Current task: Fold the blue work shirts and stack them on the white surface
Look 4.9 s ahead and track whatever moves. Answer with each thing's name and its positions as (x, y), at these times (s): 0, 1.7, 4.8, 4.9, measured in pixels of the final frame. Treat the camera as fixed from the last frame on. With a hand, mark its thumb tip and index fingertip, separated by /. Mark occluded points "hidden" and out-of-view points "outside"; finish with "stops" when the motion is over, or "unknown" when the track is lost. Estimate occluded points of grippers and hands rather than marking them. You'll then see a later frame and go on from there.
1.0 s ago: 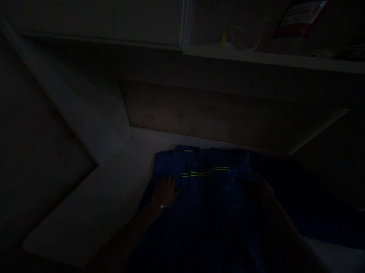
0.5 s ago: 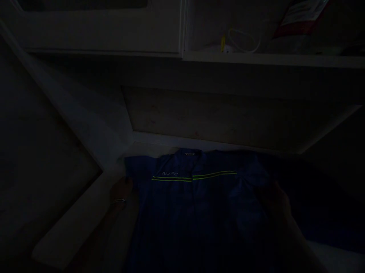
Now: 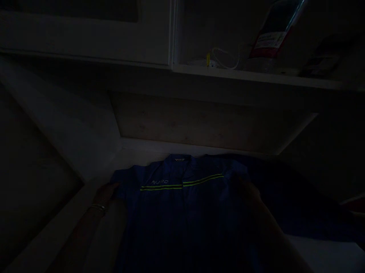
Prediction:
blue work shirt with thin yellow stripes: (185, 216) (193, 240) (224, 162) (231, 163)

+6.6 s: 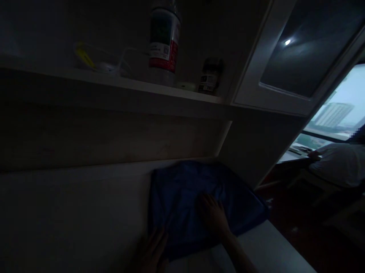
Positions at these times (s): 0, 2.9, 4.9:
blue work shirt with thin yellow stripes: (200, 203) (214, 209) outside
left hand: (163, 262)/(169, 238) (172, 200)/(175, 201) outside

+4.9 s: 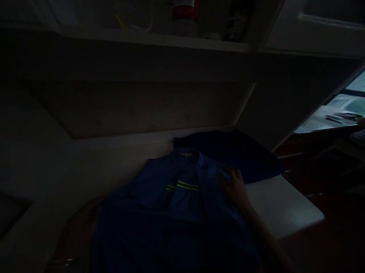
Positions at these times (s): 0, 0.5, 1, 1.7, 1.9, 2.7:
blue work shirt with thin yellow stripes: (177, 224) (96, 247) (88, 208) (80, 196) (84, 195) (99, 187)
navy work shirt with wide reflective stripes: (237, 153) (237, 153) (237, 153) (237, 153) (237, 153) (222, 161)
left hand: (105, 201)/(108, 199) (80, 201)/(73, 198) (61, 169)/(59, 167) (88, 171)/(93, 166) (77, 173)/(83, 170) (180, 158)/(178, 157)
right hand: (218, 175)/(221, 170) (159, 176)/(162, 176) (134, 156)/(137, 155) (129, 163)/(129, 165) (153, 158)/(153, 160) (224, 153)/(222, 151)

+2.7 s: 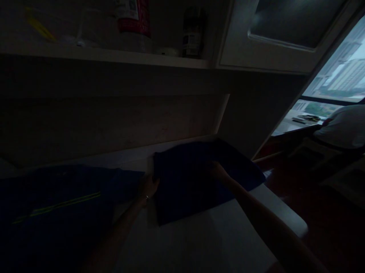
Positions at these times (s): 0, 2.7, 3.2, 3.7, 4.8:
navy work shirt with wide reflective stripes: (202, 178) (207, 229) outside hidden outside
left hand: (158, 178)/(156, 176) (148, 194)/(149, 189) unknown
right hand: (205, 167)/(204, 164) (231, 171)/(228, 173) unknown

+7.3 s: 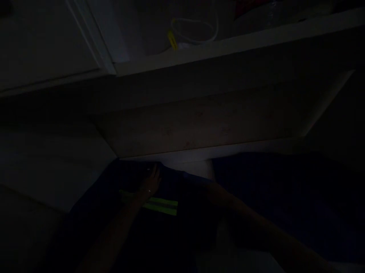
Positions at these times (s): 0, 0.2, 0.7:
navy work shirt with wide reflective stripes: (137, 227) (146, 218) (150, 207)
left hand: (160, 178)/(159, 168) (158, 171)/(155, 163) (190, 183)/(188, 176)
right hand: (201, 192)/(197, 187) (199, 174)/(199, 173) (239, 169)/(237, 167)

